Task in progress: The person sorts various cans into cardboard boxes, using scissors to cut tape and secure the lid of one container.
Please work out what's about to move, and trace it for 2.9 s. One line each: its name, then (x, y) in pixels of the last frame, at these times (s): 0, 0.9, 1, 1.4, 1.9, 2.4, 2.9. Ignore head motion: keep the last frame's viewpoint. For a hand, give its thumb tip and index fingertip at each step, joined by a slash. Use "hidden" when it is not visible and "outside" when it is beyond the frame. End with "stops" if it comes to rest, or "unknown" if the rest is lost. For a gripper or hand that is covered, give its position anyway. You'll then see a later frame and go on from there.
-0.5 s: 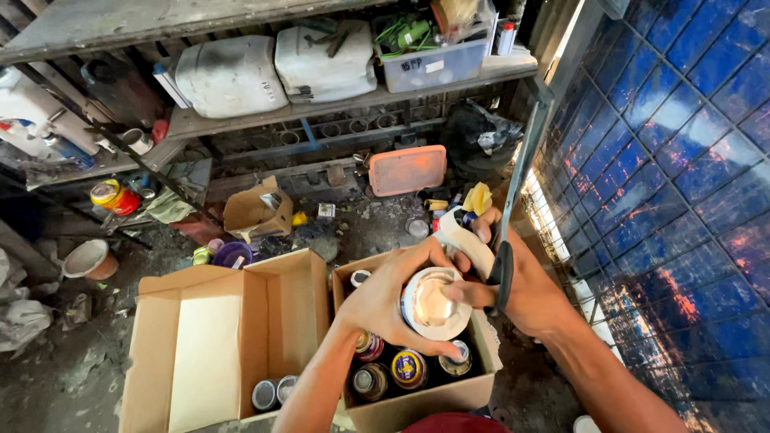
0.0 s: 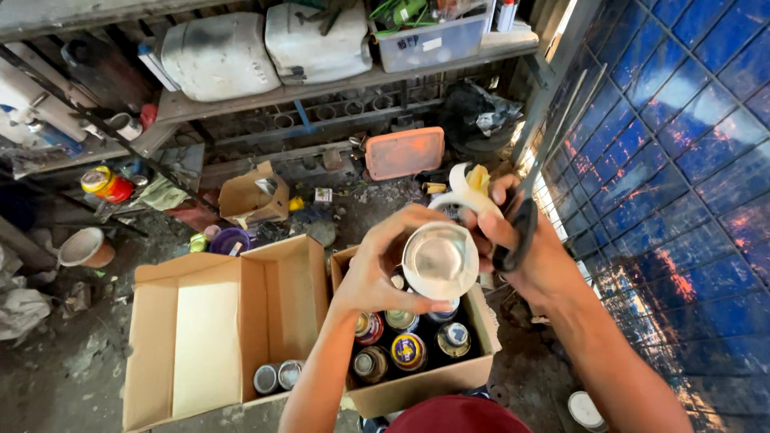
blue can with white taped lid: (439, 261) (429, 270) (428, 269) (429, 279) (420, 282) stops
roll of masking tape: (464, 207) (457, 218) (458, 217) (445, 221) (455, 227) (456, 226) (450, 218)
black-handled scissors: (531, 190) (517, 196) (517, 190) (493, 189) (507, 203) (506, 197) (496, 195)
left hand: (440, 309)/(444, 234) (422, 318)/(427, 238) (419, 312)/(422, 241) (405, 314)/(431, 253) (389, 305)/(418, 248) (391, 282)/(421, 253) (395, 248)/(413, 250)
right hand: (487, 218)/(499, 200) (466, 250)/(485, 210) (469, 238)/(487, 208) (456, 245)/(464, 209) (449, 271)/(480, 225) (461, 241)/(481, 219) (435, 263)/(475, 217)

